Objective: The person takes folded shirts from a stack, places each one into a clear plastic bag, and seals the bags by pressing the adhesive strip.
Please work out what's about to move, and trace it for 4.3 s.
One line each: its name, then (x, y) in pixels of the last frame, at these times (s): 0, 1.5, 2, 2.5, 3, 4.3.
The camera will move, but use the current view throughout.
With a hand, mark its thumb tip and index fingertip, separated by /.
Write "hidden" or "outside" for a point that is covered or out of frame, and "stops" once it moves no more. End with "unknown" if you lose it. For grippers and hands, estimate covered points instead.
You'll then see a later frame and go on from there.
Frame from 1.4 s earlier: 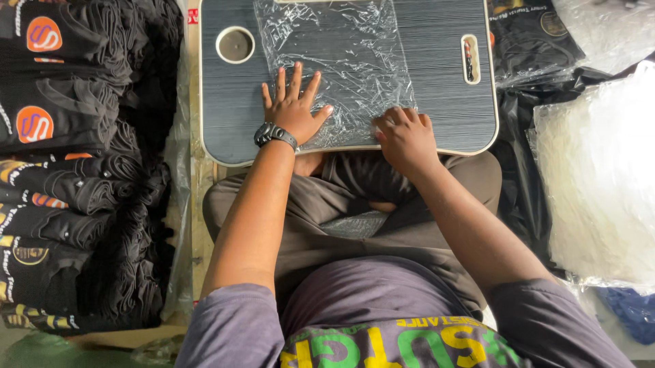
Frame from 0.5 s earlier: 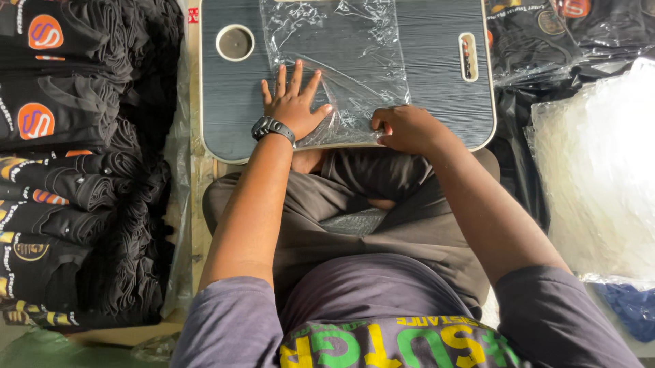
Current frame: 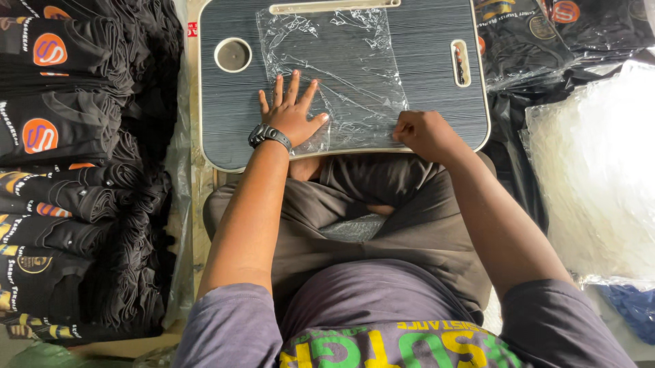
clear plastic bag: (333, 80) (332, 87) (333, 90) (356, 65) stops
folded black printed shirt: (51, 125) (51, 125) (51, 125) (51, 125) (51, 125) (26, 150)
left hand: (326, 114)/(314, 81) (319, 186)/(324, 155) (302, 197)/(305, 176) (288, 183)/(286, 165) (255, 186)/(254, 169) outside/(13, 152)
right hand: (399, 140)/(397, 135) (353, 108)/(358, 67) (353, 110)/(359, 69) (364, 80)/(368, 56) (390, 106)/(382, 81) unknown

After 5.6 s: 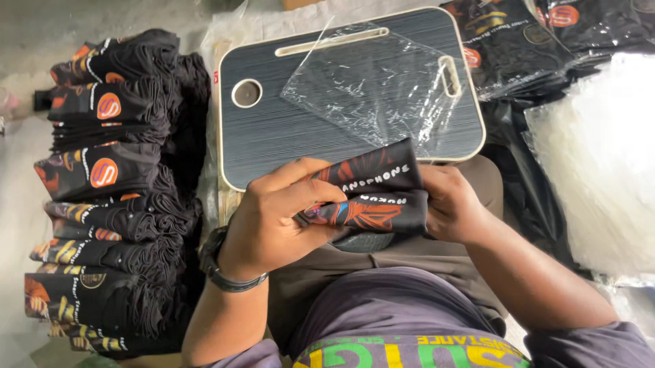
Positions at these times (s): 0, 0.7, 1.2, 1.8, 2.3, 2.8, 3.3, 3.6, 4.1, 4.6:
clear plastic bag: (374, 90) (374, 90) (374, 90) (374, 90) (365, 80) (359, 88) (358, 100) (375, 95) (428, 97) (488, 126)
folded black printed shirt: (370, 194) (389, 229) (386, 259) (419, 228) (480, 196) (444, 195) (405, 204) (391, 199) (411, 155) (494, 154)
left hand: (333, 217)/(346, 198) (366, 240)/(357, 231) (365, 251)/(355, 252) (395, 203)/(383, 193) (417, 134)/(414, 114) (378, 133)/(381, 129) (396, 150)/(395, 143) (377, 168)/(368, 117) (392, 186)/(393, 99) (456, 319)/(469, 224)
right hand: (385, 202)/(383, 189) (403, 226)/(400, 198) (384, 268)/(397, 252) (415, 252)/(415, 239) (482, 203)/(485, 192) (453, 187)/(454, 182) (404, 203)/(401, 197) (397, 208)/(386, 191) (407, 181)/(406, 172) (512, 144)/(528, 99)

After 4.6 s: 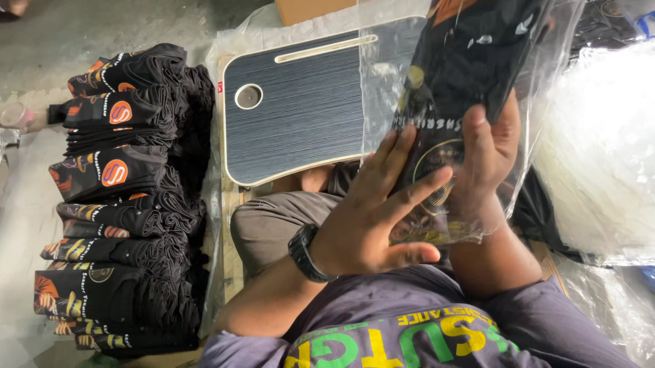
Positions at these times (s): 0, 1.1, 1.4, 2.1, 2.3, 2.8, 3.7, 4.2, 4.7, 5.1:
clear plastic bag: (466, 107) (360, 106) (362, 108) (354, 106) (348, 100) (358, 76) (350, 75) (346, 76) (344, 89) (349, 93)
folded black printed shirt: (458, 107) (346, 126) (349, 130) (355, 121) (349, 116) (364, 94) (352, 102) (350, 100) (351, 106) (355, 108)
left hand: (437, 259)/(443, 172) (316, 125)/(327, 127) (328, 124)/(329, 134) (322, 121)/(322, 131) (319, 113)/(315, 125) (330, 99)/(303, 81) (332, 145)/(320, 116) (331, 145)/(317, 117) (320, 138)/(303, 113) (320, 153)/(289, 128)
right hand: (480, 110)/(491, 73) (341, 127)/(339, 117) (336, 136)/(331, 124) (389, 117)/(390, 99) (387, 111)/(372, 79) (358, 124)/(357, 94) (348, 74)/(362, 43) (347, 74)/(363, 46) (336, 166)/(331, 126) (327, 192)/(326, 148)

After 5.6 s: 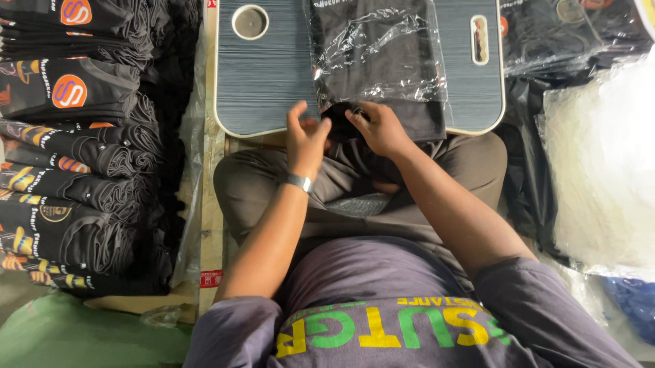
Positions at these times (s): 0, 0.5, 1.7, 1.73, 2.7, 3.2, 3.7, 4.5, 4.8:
folded black printed shirt: (379, 61) (374, 69) (376, 67) (374, 65) (365, 44) (374, 45) (382, 46) stops
left hand: (326, 122)/(304, 107) (326, 138)/(331, 142) (373, 143)/(367, 150) (372, 146)/(371, 156) (362, 137)/(369, 147) (345, 129)/(358, 141) (319, 143)/(324, 113) (320, 133)/(322, 126) (319, 132)/(320, 128)
right hand: (345, 117)/(350, 121) (336, 142)/(340, 121) (339, 137)/(342, 121) (345, 136)/(346, 118) (347, 87)/(354, 51) (367, 143)/(369, 114) (427, 137)/(429, 115) (433, 129)/(435, 127) (435, 129)/(434, 124)

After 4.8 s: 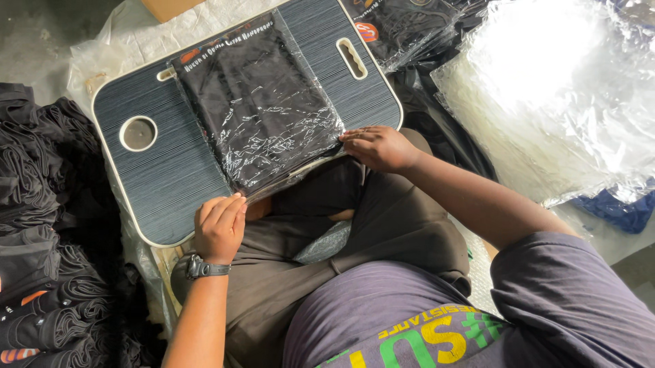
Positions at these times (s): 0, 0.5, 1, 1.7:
left hand: (244, 204)/(244, 199) (238, 201)/(240, 198) (232, 194)/(235, 193) (229, 182)/(230, 184)
right hand: (346, 154)/(343, 148) (348, 147)/(348, 143) (347, 141)/(345, 139) (342, 134)/(340, 132)

